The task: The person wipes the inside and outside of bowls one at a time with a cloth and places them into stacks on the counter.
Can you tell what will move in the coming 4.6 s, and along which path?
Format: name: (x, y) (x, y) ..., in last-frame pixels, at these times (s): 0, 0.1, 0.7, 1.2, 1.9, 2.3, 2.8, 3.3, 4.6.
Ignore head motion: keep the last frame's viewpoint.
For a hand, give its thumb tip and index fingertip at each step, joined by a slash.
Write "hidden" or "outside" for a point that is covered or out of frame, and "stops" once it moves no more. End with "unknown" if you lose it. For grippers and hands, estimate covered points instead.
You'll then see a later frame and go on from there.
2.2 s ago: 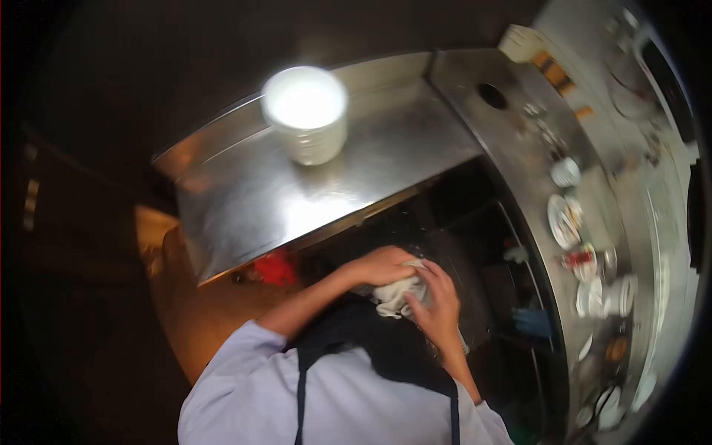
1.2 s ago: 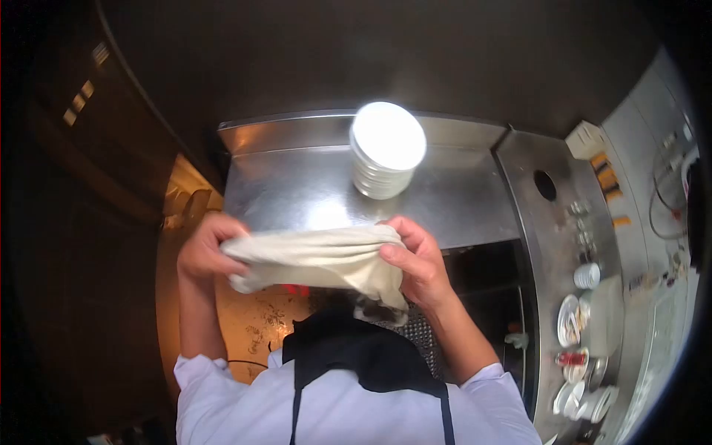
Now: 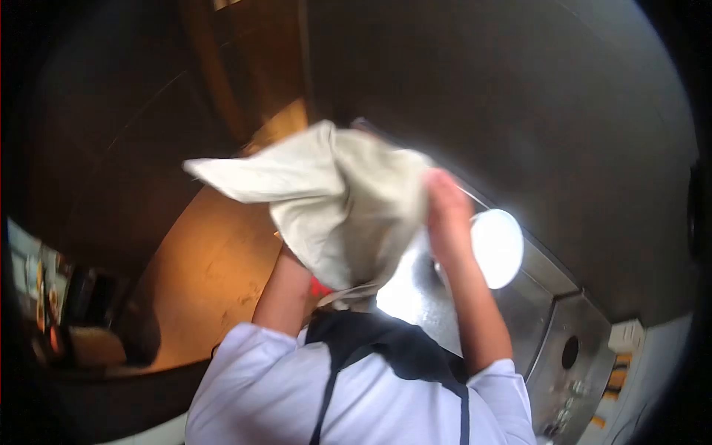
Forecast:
beige cloth: (339, 206) (359, 214) (309, 241) (367, 268) (378, 290) (384, 293) (430, 284) (328, 298) (358, 302)
white bowl: (495, 248) (495, 248) (494, 248) (496, 249) (574, 283) (637, 362) (505, 304) (408, 270) (384, 230)
left hand: (295, 170)/(329, 153) (313, 175)/(345, 161) (312, 175)/(325, 173) (393, 242)/(389, 242) (409, 278)/(402, 273) (409, 284)/(404, 275) (459, 286)/(461, 264) (365, 257)/(376, 233) (376, 284)/(351, 253)
right hand: (430, 179)/(416, 175) (407, 211)/(412, 198) (469, 273)/(473, 276) (475, 276)/(476, 278) (579, 306)/(580, 300) (629, 390)/(635, 382) (510, 359)/(511, 349) (438, 295)/(444, 261) (357, 246)/(352, 230)

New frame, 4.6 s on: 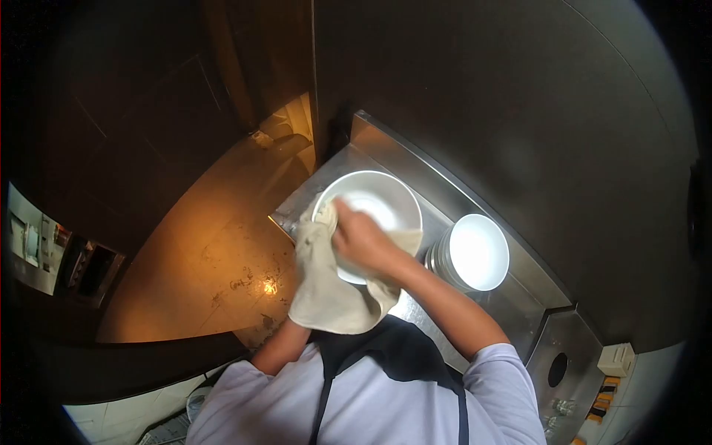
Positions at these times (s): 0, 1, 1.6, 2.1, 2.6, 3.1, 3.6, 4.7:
beige cloth: (334, 287) (355, 246) (341, 254) (346, 256) (348, 250) (390, 246) (366, 252) (337, 265)
white bowl: (369, 218) (387, 203) (367, 219) (405, 196) stops
white bowl: (477, 253) (477, 253) (477, 253) (477, 253) (511, 255) (628, 336) (429, 261) (358, 216)
left hand: (353, 270)/(332, 236) (363, 240)/(372, 223) (354, 225)/(350, 218) (352, 215)/(350, 215) (366, 233)/(364, 224) (411, 251)/(425, 230) (418, 251)/(430, 236) (316, 227)/(331, 204)
right hand: (338, 230)/(335, 213) (372, 260)/(366, 230) (389, 245)/(376, 239) (464, 268)/(467, 256) (513, 280)/(508, 280) (619, 374)/(628, 358) (456, 319)/(465, 282) (341, 248)/(328, 211)

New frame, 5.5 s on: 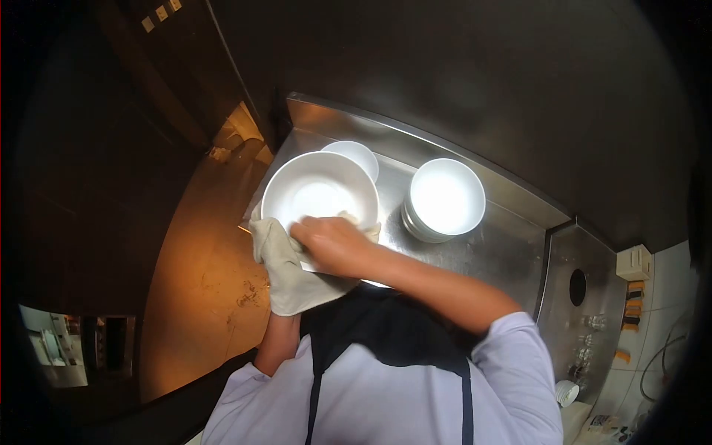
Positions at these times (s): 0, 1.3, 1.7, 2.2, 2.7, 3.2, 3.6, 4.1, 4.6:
beige cloth: (291, 276) (328, 177) (418, 207) (332, 207) (356, 236) (329, 212) (329, 206) (302, 225) (302, 211)
white bowl: (319, 204) (346, 254) (292, 188) (327, 141) (319, 179) (346, 164) stops
left hand: (310, 237)/(290, 211) (341, 233)/(353, 216) (286, 197)/(297, 173) (330, 190)/(351, 177) (304, 185)/(308, 181) (314, 175)/(313, 177) (323, 171)/(323, 180) (293, 205)/(299, 190) (280, 189)/(287, 173)
right hand: (307, 247)/(304, 238) (355, 191)/(330, 175) (436, 260)/(418, 232) (344, 201)/(338, 169) (352, 246)/(355, 218) (389, 249)/(390, 245) (374, 255)/(373, 253) (396, 245)/(382, 240) (448, 229)/(445, 221)

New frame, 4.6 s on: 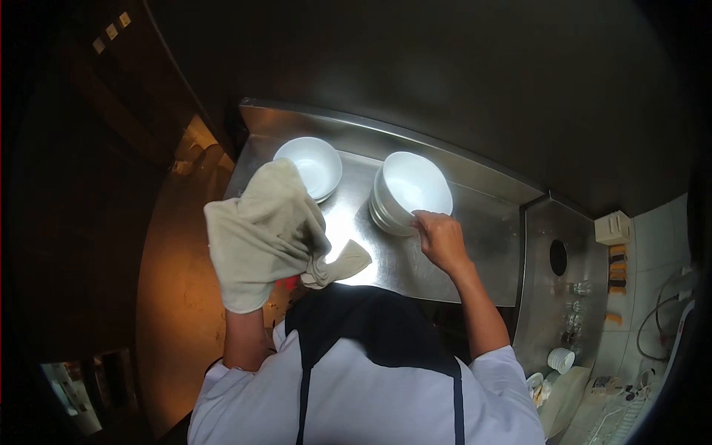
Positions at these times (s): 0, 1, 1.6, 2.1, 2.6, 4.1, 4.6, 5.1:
beige cloth: (265, 234) (325, 255) (257, 307) (230, 323) (266, 283) (256, 268) (306, 241) (296, 256)
white bowl: (416, 188) (423, 225) (322, 261) (161, 250) (182, 288) (285, 213) (284, 199) (283, 191)
left hand: (239, 215)/(244, 196) (370, 238)/(373, 221) (279, 252)/(293, 238) (117, 273)/(121, 251) (148, 290)/(156, 253) (267, 231)/(249, 219) (301, 217)/(311, 193) (257, 197)/(261, 205)
right hand: (419, 226)/(415, 218) (449, 290)/(444, 277) (447, 221)/(423, 173) (327, 286)/(324, 269) (307, 203)/(270, 182) (320, 200)/(329, 191) (316, 233)/(293, 216) (326, 242)/(317, 241)

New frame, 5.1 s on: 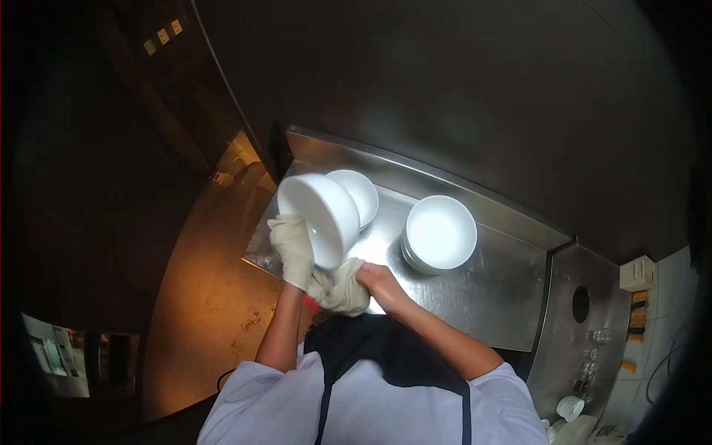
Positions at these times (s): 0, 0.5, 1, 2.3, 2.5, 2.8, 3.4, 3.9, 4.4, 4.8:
beige cloth: (325, 280) (334, 256) (326, 257) (311, 292) (290, 283) (225, 286) (321, 274) (307, 285) (303, 275) (300, 267)
white bowl: (320, 218) (338, 186) stops
white bowl: (441, 233) (441, 233) (449, 231) (381, 258) (373, 243) (297, 213) (254, 204) (326, 240) (340, 241) (338, 238)
left hand: (295, 221)/(298, 228) (316, 209)/(313, 210) (309, 209)/(306, 216) (334, 247)/(350, 232) (303, 229)/(325, 214) (213, 216)/(246, 190) (209, 228)/(213, 212) (319, 251)/(304, 230) (305, 234)/(314, 215) (318, 248)/(309, 225)
right hand: (355, 271)/(347, 269) (432, 274)/(432, 262) (447, 269)/(445, 258) (436, 307)/(446, 263) (397, 268)/(402, 225) (373, 288)/(363, 272) (439, 243)/(393, 224) (344, 215)/(345, 206) (334, 215)/(336, 207) (342, 223)/(342, 217)

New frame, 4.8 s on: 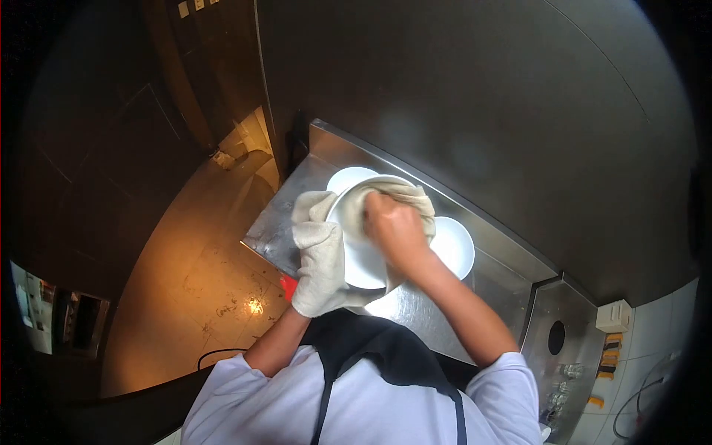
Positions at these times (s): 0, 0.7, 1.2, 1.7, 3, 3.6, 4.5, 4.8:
beige cloth: (325, 258) (313, 263) (363, 246) (364, 266) (341, 247) (355, 252) (400, 248) (413, 272)
white bowl: (367, 236) (355, 222) (356, 206) (348, 236) (357, 188) stops
white bowl: (452, 247) (452, 247) (452, 247) (452, 247) (452, 247) (468, 251) (610, 301) (488, 268)
left hand: (350, 242)/(345, 218) (335, 247)/(333, 236) (355, 258)/(359, 249) (337, 235)/(344, 235) (327, 201)/(322, 190) (344, 200)/(344, 218) (414, 240)/(414, 233) (442, 276)/(446, 269)
right hand: (371, 222)/(374, 216) (386, 242)/(389, 237) (382, 270)/(376, 234) (393, 215)/(365, 215) (432, 284)/(432, 282) (446, 282)/(450, 277) (604, 334)/(609, 324) (472, 320)/(470, 310)

